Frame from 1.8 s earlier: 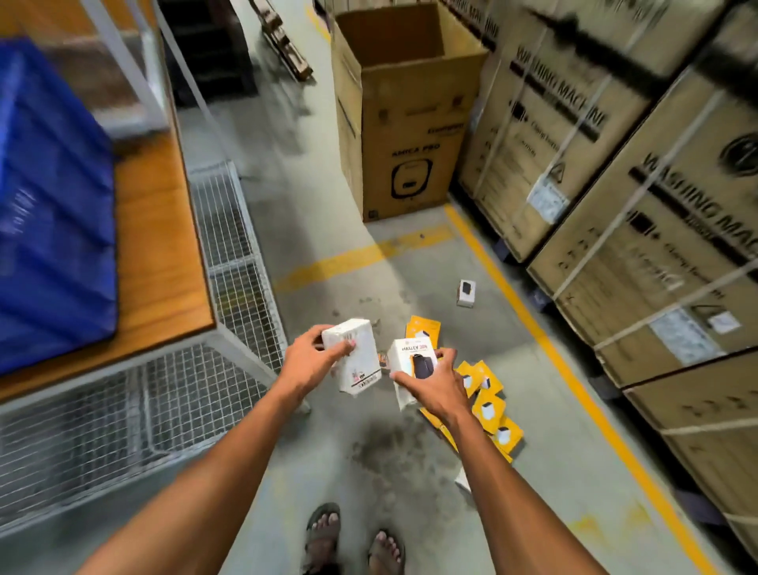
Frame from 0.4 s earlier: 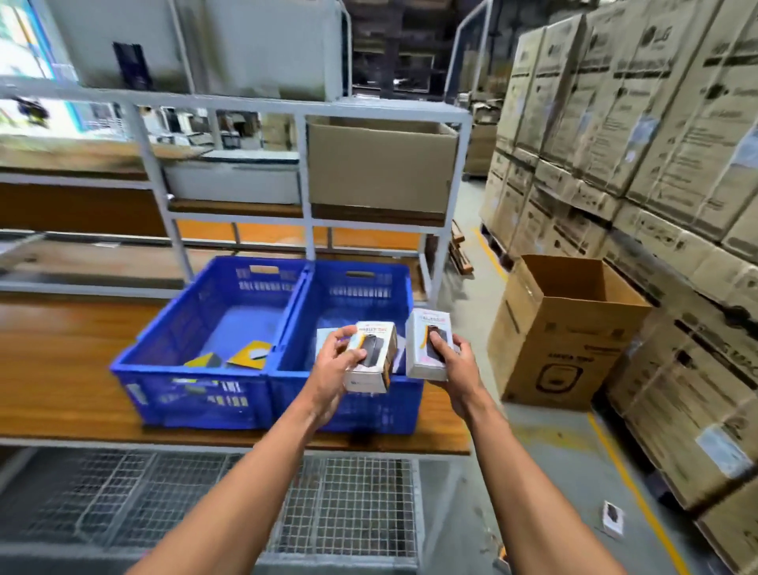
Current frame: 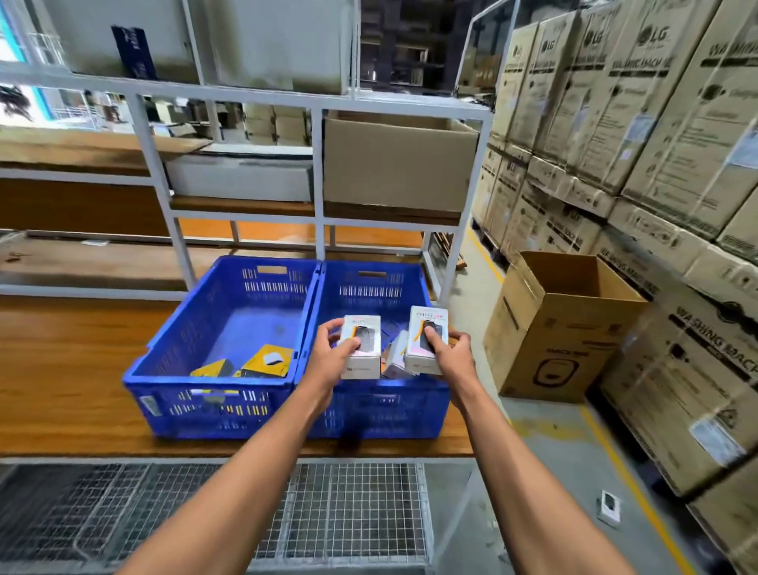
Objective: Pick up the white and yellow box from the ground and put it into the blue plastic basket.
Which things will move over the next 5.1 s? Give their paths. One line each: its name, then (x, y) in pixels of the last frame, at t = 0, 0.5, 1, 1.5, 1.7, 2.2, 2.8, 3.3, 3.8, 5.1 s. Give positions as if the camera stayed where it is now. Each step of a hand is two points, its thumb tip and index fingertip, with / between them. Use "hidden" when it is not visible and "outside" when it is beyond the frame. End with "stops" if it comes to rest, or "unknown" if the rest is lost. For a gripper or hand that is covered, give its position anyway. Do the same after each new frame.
white charger box: (426, 339) (405, 344) stops
left hand: (357, 338)/(345, 321) (370, 333)/(374, 323) (487, 396)/(492, 396) (598, 519)/(606, 520) (618, 548)/(629, 550) (663, 572)/(667, 573) outside outside outside outside
right hand: (425, 328)/(443, 334) (436, 340)/(438, 339) (515, 400)/(509, 393) (690, 572)/(687, 560) outside outside outside outside outside outside

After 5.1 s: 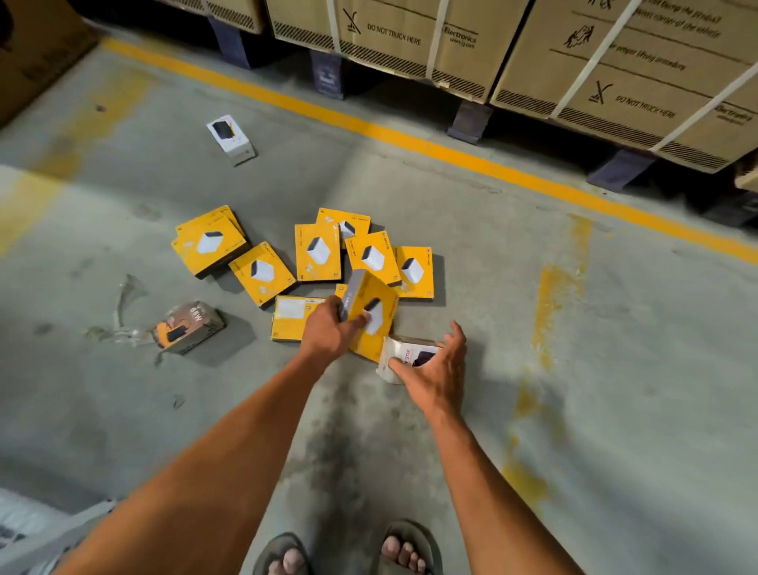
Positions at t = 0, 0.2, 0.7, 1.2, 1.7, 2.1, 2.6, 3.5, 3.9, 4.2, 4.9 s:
white charger box: (409, 359) (405, 345) outside hidden hidden hidden hidden hidden hidden hidden hidden
flat yellow box: (370, 315) (340, 307) hidden hidden hidden hidden hidden hidden hidden hidden hidden
left hand: (366, 312)/(345, 323) (334, 300)/(320, 303) unknown
right hand: (389, 363)/(447, 327) (406, 337)/(440, 326) unknown

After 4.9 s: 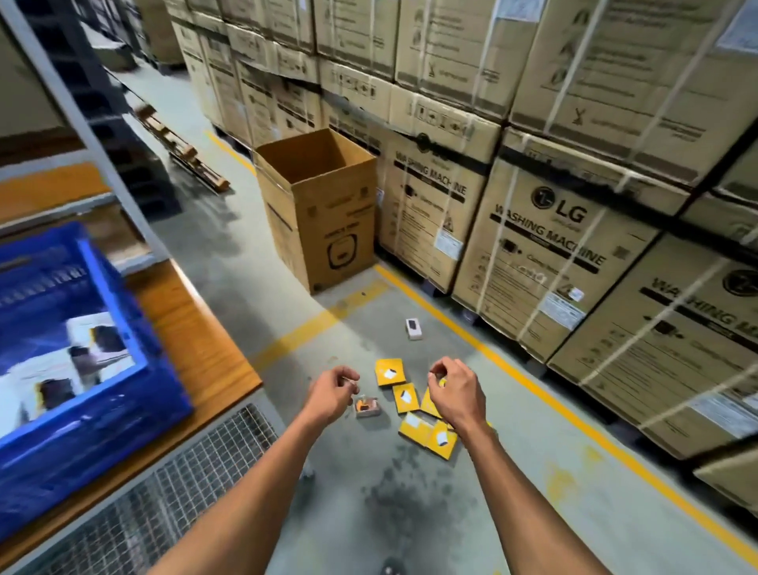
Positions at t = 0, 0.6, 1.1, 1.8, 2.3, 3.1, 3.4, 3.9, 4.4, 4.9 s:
white and orange box: (366, 407) (366, 407) (366, 407) (366, 407) (362, 409) (401, 381) (404, 374) (409, 357) (403, 299) (367, 234)
flat yellow box: (390, 372) (390, 372) (390, 372) (390, 372) (390, 372) (388, 372) (390, 368) (373, 348) (362, 301) (298, 244)
left hand: (344, 390)/(356, 385) (374, 354)/(380, 352) (365, 331)/(371, 330) (364, 366)/(367, 363) (367, 376)/(365, 377) (389, 377)/(374, 368) (389, 371)/(383, 369) (368, 355)/(368, 355) (355, 309)/(355, 310) (284, 260)/(285, 260)
right hand: (432, 374)/(434, 376) (451, 355)/(452, 353) (411, 337)/(412, 333) (384, 391)/(382, 383) (376, 423)/(371, 403) (404, 384)/(407, 378) (406, 378)/(410, 373) (410, 359)/(415, 353) (409, 303)/(414, 292) (383, 245)/(383, 222)

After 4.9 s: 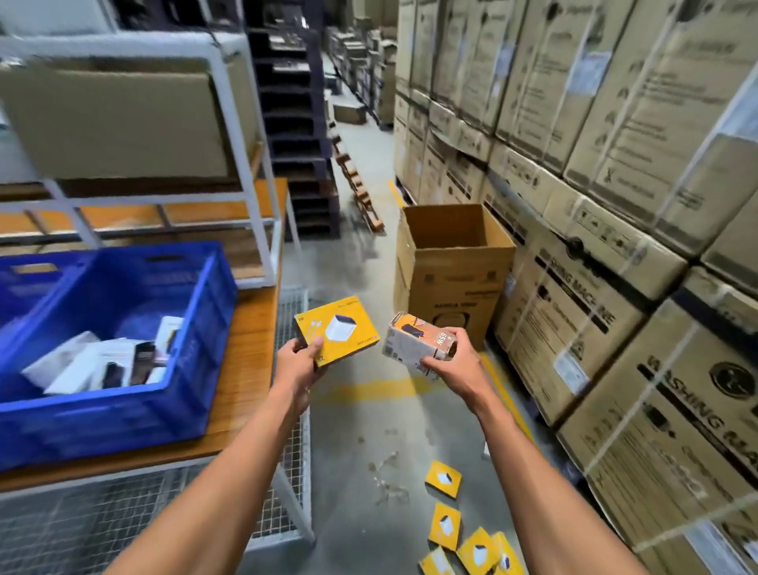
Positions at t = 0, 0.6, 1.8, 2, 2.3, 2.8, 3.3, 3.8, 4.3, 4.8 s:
white and orange box: (418, 344) (222, 323) (143, 321) (149, 322) (153, 340) (137, 336) (152, 335) (152, 335) (152, 335) hidden
flat yellow box: (338, 330) (68, 349) outside outside outside outside outside outside outside hidden
left hand: (320, 339)/(321, 339) (46, 366)/(56, 364) outside outside outside outside outside (13, 379)/(16, 376) (223, 463)/(230, 460) (361, 530)/(369, 535)
right hand: (426, 366)/(440, 339) (216, 355)/(246, 321) (102, 356)/(151, 338) (117, 357)/(138, 293) (95, 312)/(124, 321) (89, 326)/(105, 321) (28, 347)/(45, 343) (57, 364)/(78, 363) (276, 490)/(288, 491) outside

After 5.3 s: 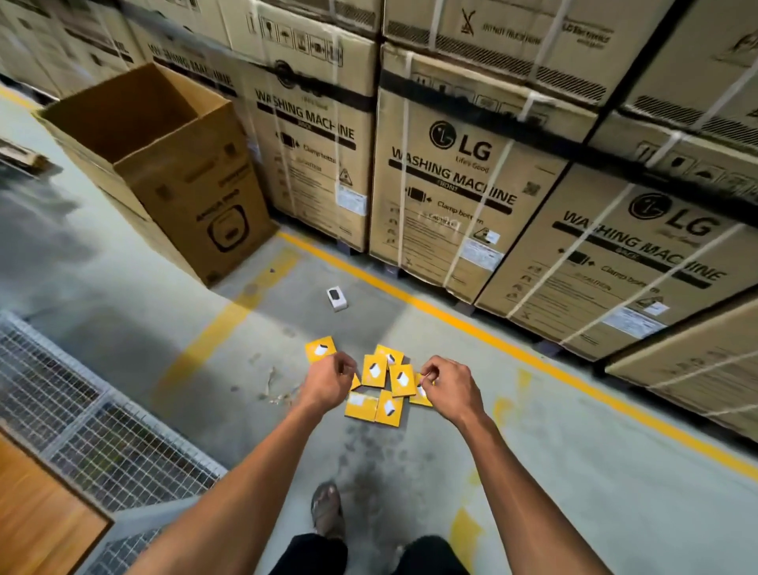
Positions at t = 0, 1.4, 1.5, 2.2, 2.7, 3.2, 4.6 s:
flat yellow box: (374, 370) (374, 370) (376, 368) (377, 371) (374, 335) (366, 304) outside
flat yellow box: (403, 379) (403, 379) (401, 376) (406, 379) (419, 340) (427, 300) outside
left hand: (345, 371)/(352, 371) (373, 380)/(367, 373) (374, 379)/(365, 372) (377, 368)/(368, 372) (372, 332)/(367, 337) (365, 300)/(357, 312) outside
right hand: (424, 380)/(424, 377) (401, 385)/(409, 370) (399, 385)/(410, 369) (407, 373)/(413, 373) (427, 324)/(435, 324) (447, 274)/(441, 284) outside

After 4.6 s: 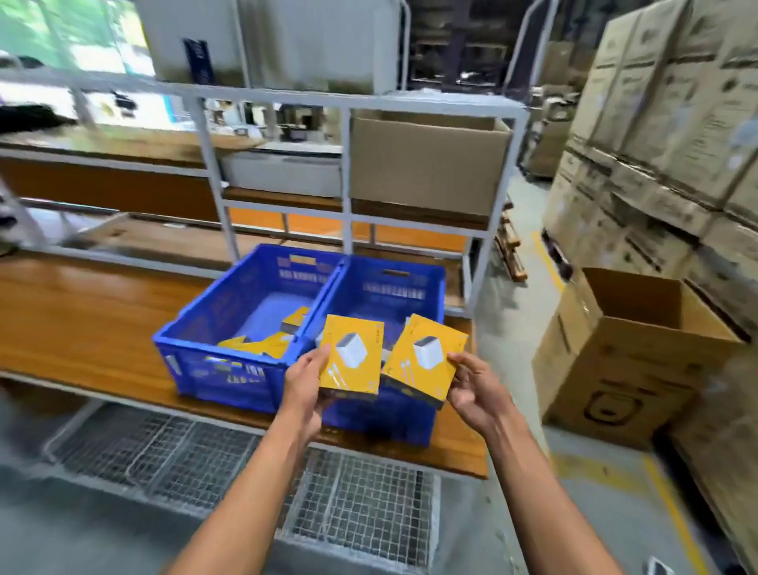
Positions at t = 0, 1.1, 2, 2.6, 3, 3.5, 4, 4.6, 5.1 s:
flat yellow box: (352, 356) (219, 333) (219, 333) hidden hidden hidden hidden hidden hidden
flat yellow box: (424, 358) (275, 335) (275, 335) hidden hidden hidden hidden hidden hidden
left hand: (332, 351)/(336, 355) (199, 303)/(200, 310) (344, 330)/(344, 337) (555, 566)/(555, 561) outside outside outside outside outside
right hand: (445, 360)/(434, 352) (284, 302)/(289, 297) (374, 341)/(367, 331) outside outside outside outside outside outside

